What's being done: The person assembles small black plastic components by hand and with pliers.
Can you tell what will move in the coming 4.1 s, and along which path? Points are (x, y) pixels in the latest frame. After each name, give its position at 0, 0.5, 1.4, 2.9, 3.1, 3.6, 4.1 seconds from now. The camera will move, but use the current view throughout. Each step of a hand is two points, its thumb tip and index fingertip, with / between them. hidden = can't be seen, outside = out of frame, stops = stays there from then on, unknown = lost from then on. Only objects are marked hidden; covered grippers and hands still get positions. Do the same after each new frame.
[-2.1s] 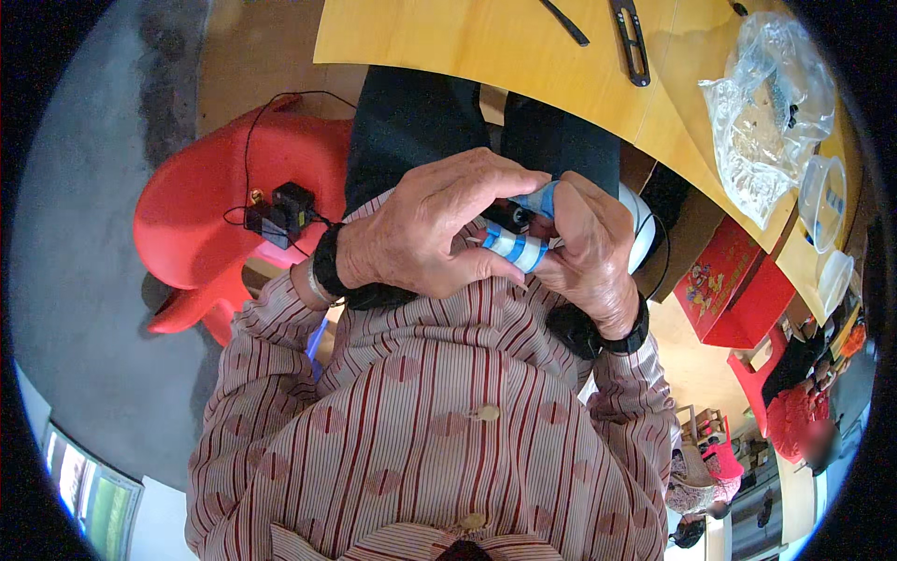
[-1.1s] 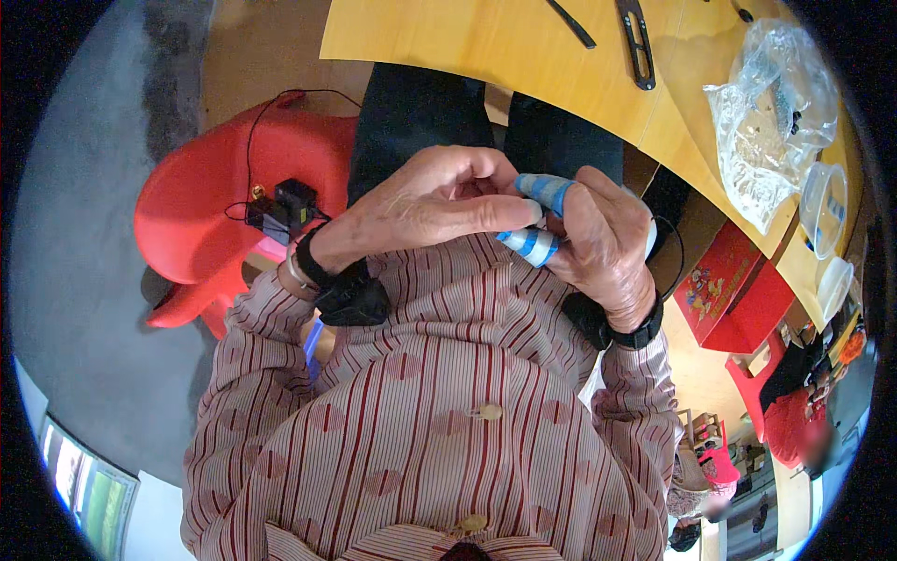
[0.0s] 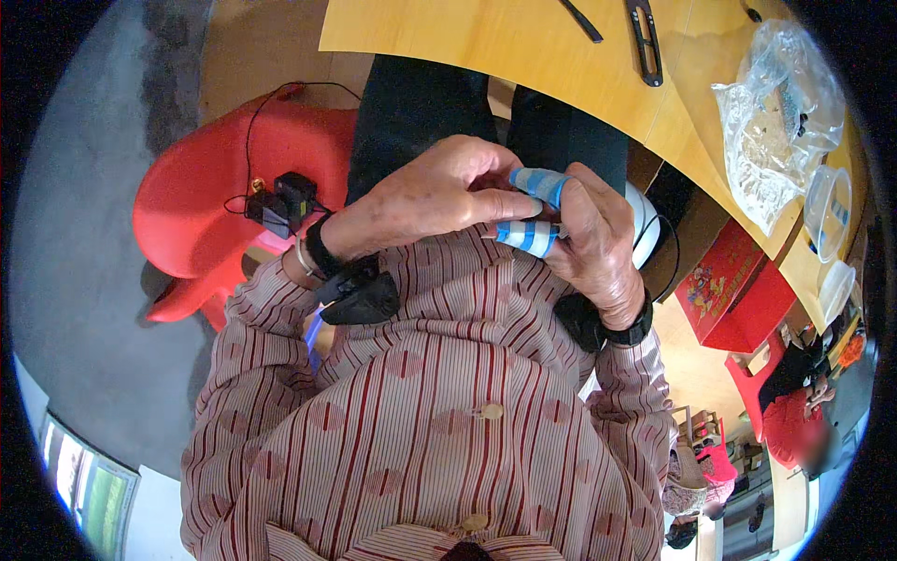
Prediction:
left hand: (533, 212)/(521, 210) (522, 207)/(512, 208) (520, 263)/(554, 165) (533, 264)/(577, 162) (534, 203)/(544, 134) (544, 199)/(558, 156) (538, 195)/(537, 155)
right hand: (507, 237)/(546, 195) (545, 228)/(546, 197) (513, 230)/(553, 193) (523, 245)/(568, 189) (517, 235)/(553, 172) (512, 235)/(547, 163) (514, 230)/(542, 158)

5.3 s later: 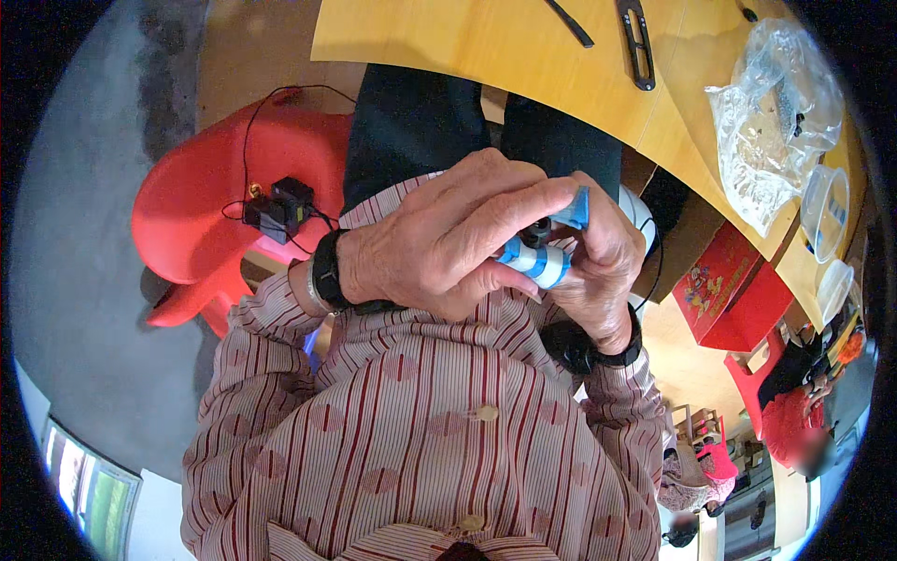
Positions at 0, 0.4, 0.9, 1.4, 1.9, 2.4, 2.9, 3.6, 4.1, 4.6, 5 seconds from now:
black plastic cylindrical component: (538, 229) (535, 234) (541, 211) (547, 187) (536, 162) (534, 158) (534, 161) (527, 166) (521, 162) (558, 187) (568, 166)
left hand: (528, 288)/(571, 187) (525, 294)/(557, 199) (503, 242)/(555, 197) (545, 217)/(547, 179) (530, 178)/(541, 162) (517, 183)/(537, 142) (525, 176)/(552, 143) (517, 173)/(533, 146) (505, 167)/(526, 147) (544, 194)/(580, 171) (560, 182)/(588, 153)
right hand: (499, 261)/(548, 225) (498, 258)/(539, 219) (507, 251)/(525, 194) (596, 191)/(550, 192) (579, 190)/(587, 150) (550, 197)/(555, 159) (538, 193)/(540, 148) (546, 180)/(535, 152) (540, 177)/(530, 149) (600, 193)/(564, 171) (603, 203)/(588, 177)

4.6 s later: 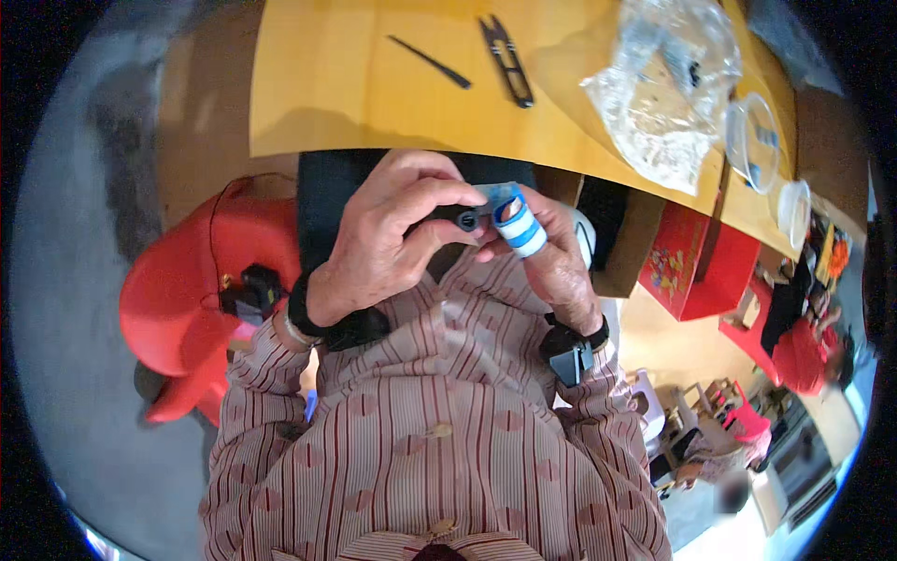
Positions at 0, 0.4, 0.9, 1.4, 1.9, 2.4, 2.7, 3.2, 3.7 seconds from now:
black plastic cylindrical component: (467, 219) (473, 198) (458, 199) (477, 203) (547, 215) hidden hidden hidden hidden
left hand: (457, 229)/(476, 199) (468, 214)/(480, 183) (455, 213)/(465, 183) (474, 213)/(487, 180) (527, 236)/(557, 197) (489, 142)/(503, 122) (491, 40)/(502, 21) (489, 2)/outside (479, 9)/outside
right hand: (505, 212)/(474, 203) (516, 221)/(498, 202) (516, 174)/(505, 164) (519, 192)/(496, 177) (572, 230)/(552, 210) (644, 239)/(647, 227) (663, 222)/(667, 204) (662, 205)/(666, 175) (659, 118)/(669, 87)

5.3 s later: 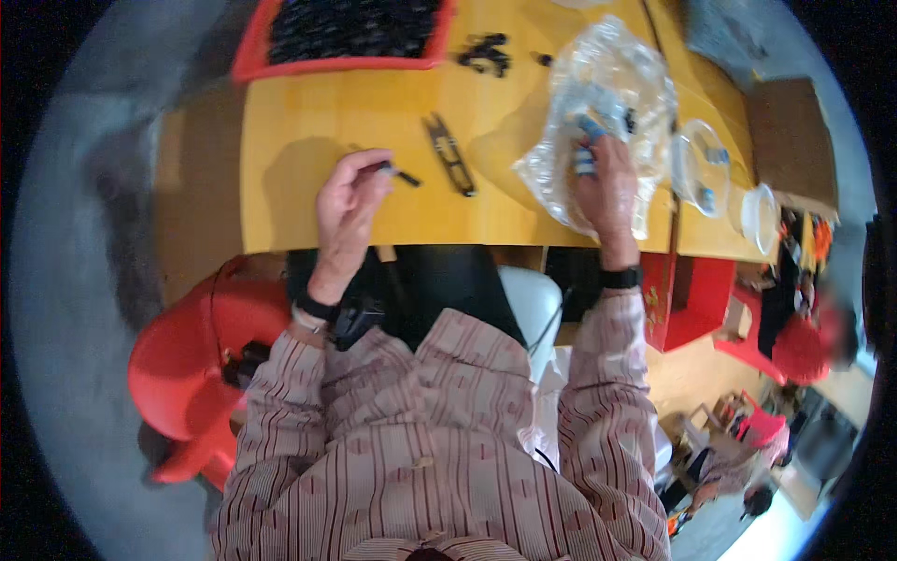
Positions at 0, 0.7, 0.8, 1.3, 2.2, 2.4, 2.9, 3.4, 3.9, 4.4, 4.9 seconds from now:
black plastic rounded cap: (385, 167) (382, 218) (381, 222) (397, 233) (412, 231) (408, 228) (409, 202) (414, 206) (410, 198) (403, 181) (393, 169)
small black plastic ring: hidden hidden hidden hidden hidden hidden hidden hidden hidden (481, 147) (439, 186)
left hand: (384, 177)/(386, 153) (367, 208)/(402, 197) (368, 209)/(404, 199) (392, 222)/(414, 217) (410, 227)/(427, 217) (417, 230)/(424, 217) (413, 209)/(419, 196) (417, 211)/(425, 202) (414, 205)/(422, 194) (414, 199)/(424, 182) (411, 183)/(413, 164)
right hand: (591, 165)/(585, 142) (565, 180)/(573, 136) (525, 202)/(532, 150) (454, 244)/(445, 187) (457, 243)/(439, 193) (450, 244)/(420, 206) (537, 110)/(527, 68) (523, 81)/(508, 58) (529, 103)/(516, 73) (485, 153)/(465, 106) (444, 196)/(443, 127)

